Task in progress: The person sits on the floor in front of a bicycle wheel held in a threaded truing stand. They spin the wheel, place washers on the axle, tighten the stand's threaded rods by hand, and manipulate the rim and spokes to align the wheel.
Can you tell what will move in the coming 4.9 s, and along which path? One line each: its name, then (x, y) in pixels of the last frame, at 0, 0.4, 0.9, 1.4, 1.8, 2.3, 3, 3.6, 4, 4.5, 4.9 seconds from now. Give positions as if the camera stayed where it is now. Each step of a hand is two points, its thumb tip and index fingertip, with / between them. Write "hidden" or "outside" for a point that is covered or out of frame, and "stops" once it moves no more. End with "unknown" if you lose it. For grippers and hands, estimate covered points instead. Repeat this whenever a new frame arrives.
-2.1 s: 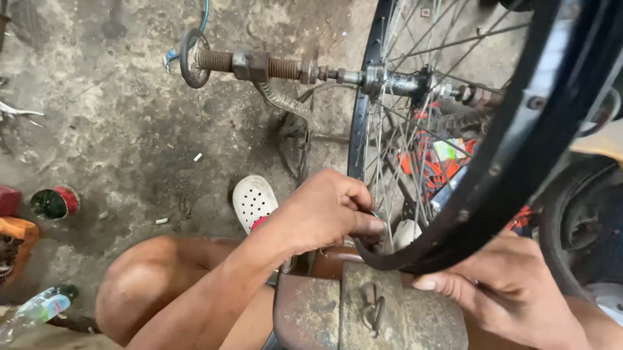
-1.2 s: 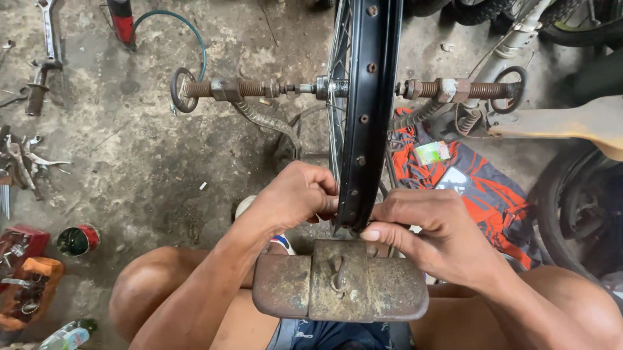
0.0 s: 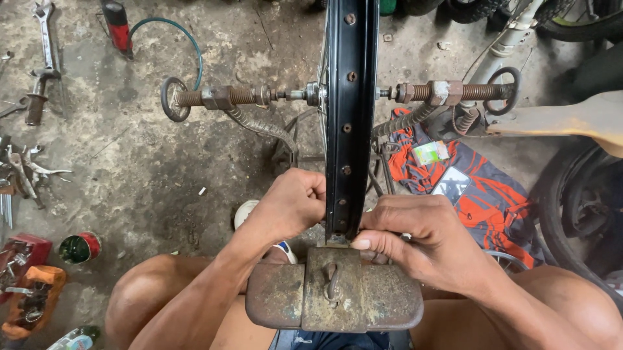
round silver spoke wrench: hidden hidden hidden hidden hidden (291, 156) (293, 152) (293, 152) (293, 151) (290, 152) (277, 154)
left hand: (326, 209)/(322, 211) (337, 210)/(309, 212) (332, 205)/(321, 212) (326, 212)/(326, 211) (331, 205)/(325, 203) (285, 158)/(282, 152) (287, 152)/(284, 150) (285, 152)/(284, 150) (285, 151)/(285, 149) (282, 152)/(284, 143) (266, 142)/(278, 137)
right hand: (358, 242)/(369, 238) (356, 245)/(365, 236) (357, 246)/(364, 236) (359, 243)/(370, 232) (358, 242)/(365, 230) (359, 247)/(367, 228) (360, 232)/(363, 221) (358, 236)/(377, 227) (357, 248)/(381, 233) (382, 206)/(376, 192) (380, 199)/(377, 155)

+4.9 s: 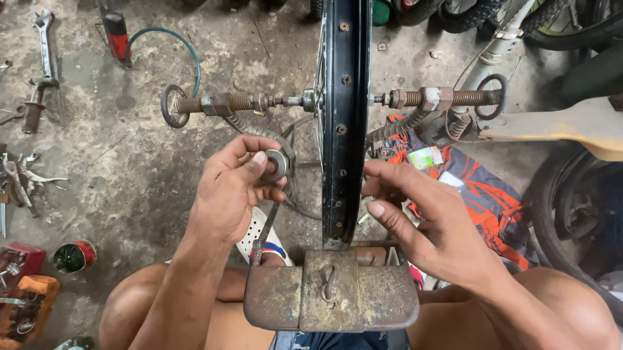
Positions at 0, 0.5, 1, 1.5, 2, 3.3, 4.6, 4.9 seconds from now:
black spoked bicycle wheel: (343, 100) (337, 101) (343, 97) (331, 91) (342, 84) (346, 92) stops
left hand: (262, 154)/(274, 149) (269, 157)/(274, 156) (272, 155)/(272, 155) (255, 119)/(256, 122) (213, 84)/(210, 85) (168, 74)/(178, 83) (150, 101)/(152, 99) (152, 99)/(155, 99)
right hand: (373, 207)/(369, 165) (360, 256)/(338, 232) (398, 178)/(380, 158) (367, 48)/(352, 11) outside (528, 163)/(537, 138) (472, 189)/(482, 154) (471, 189)/(479, 153)

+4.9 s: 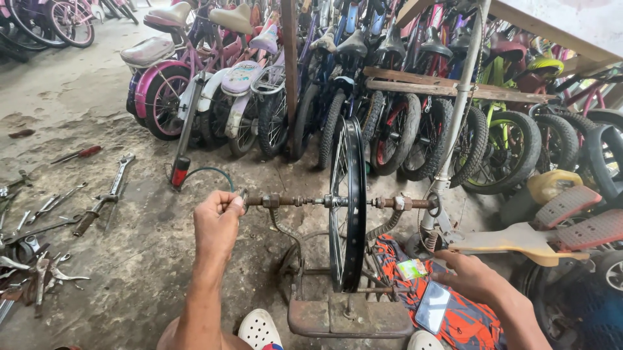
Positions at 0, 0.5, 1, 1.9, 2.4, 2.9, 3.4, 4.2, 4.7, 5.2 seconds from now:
left hand: (240, 199)/(240, 200) (278, 208)/(278, 215) (340, 141)/(326, 162) (291, 231)/(290, 235) (247, 191)/(245, 190) (255, 201)/(244, 190) (251, 198)/(242, 188) stops
right hand: (435, 278)/(436, 253) (433, 274)/(435, 250) (429, 273)/(432, 249) (427, 276)/(428, 251) (411, 272)/(407, 251) (380, 295)/(375, 302) (368, 154)/(351, 157) (383, 260)/(381, 263) (373, 286)/(373, 289) (373, 285)/(372, 288)

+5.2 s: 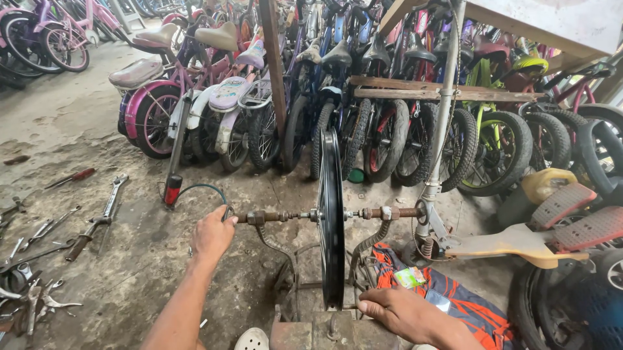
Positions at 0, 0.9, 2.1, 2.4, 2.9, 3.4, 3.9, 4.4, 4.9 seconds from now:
rusty metal truing stand: (332, 325) (332, 325) (332, 325) (332, 325) (332, 325) (328, 338) (325, 330) (359, 320) (400, 320)
left hand: (235, 218)/(224, 205) (237, 218)/(227, 205) (235, 218)/(226, 206) (235, 218)/(226, 207) (227, 223)/(224, 201) (226, 229)/(230, 207) (220, 256)/(218, 235) (235, 289)/(223, 289) (324, 226)/(349, 221)
right hand: (361, 304)/(362, 306) (361, 307)/(356, 293) (388, 297)/(362, 289) (387, 304)/(363, 289) (372, 296)/(360, 282) (385, 323)/(378, 313) (425, 289)/(412, 280) (441, 253)/(448, 238) (462, 251)/(456, 230)

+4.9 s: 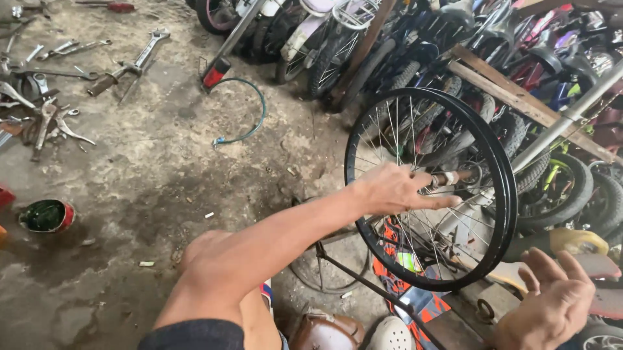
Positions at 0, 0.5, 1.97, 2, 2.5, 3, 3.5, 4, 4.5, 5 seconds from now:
black spoked bicycle wheel: (428, 187) (428, 185) (428, 187) (428, 187) (433, 188) (473, 186) stops
rusty metal truing stand: (477, 311) (482, 310) (477, 314) (477, 314) (477, 314) (477, 314) (470, 291) (450, 300) (379, 319) (371, 316)
left hand: (415, 184)/(459, 194) (329, 170)/(330, 168) (334, 175)/(338, 172) (333, 175)/(338, 172) (338, 171)/(341, 167) (315, 164)/(312, 156) (299, 192)/(282, 174) (298, 177)/(289, 180) (308, 146)/(301, 147) (312, 145)/(300, 147)
right hand: (579, 283)/(562, 258) (574, 268)/(532, 249) (518, 254)/(488, 247) (517, 253)/(488, 246) (514, 252)/(488, 245) (557, 275)/(555, 273) (504, 253)/(487, 247) (482, 280)/(473, 263) (429, 320)/(441, 319) (438, 321)/(449, 317)

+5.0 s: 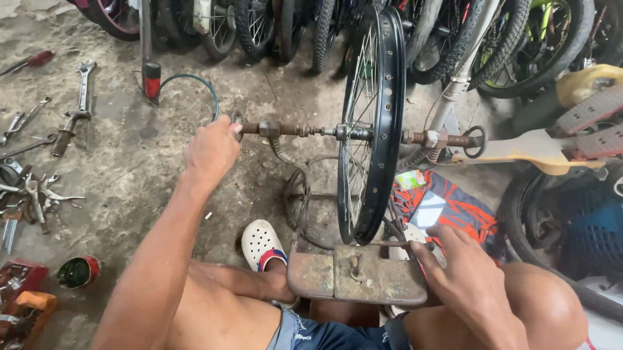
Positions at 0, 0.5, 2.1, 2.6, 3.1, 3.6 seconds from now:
rusty metal truing stand: (356, 266) (355, 277) (351, 296) stops
left hand: (237, 124)/(229, 130) (239, 132)/(229, 140) (332, 318)/(328, 312) (320, 238)/(311, 228) (325, 241)/(318, 234) (329, 246)/(326, 239)
right hand: (422, 244)/(436, 234) (422, 247)/(424, 234) (439, 302)/(443, 284) unknown

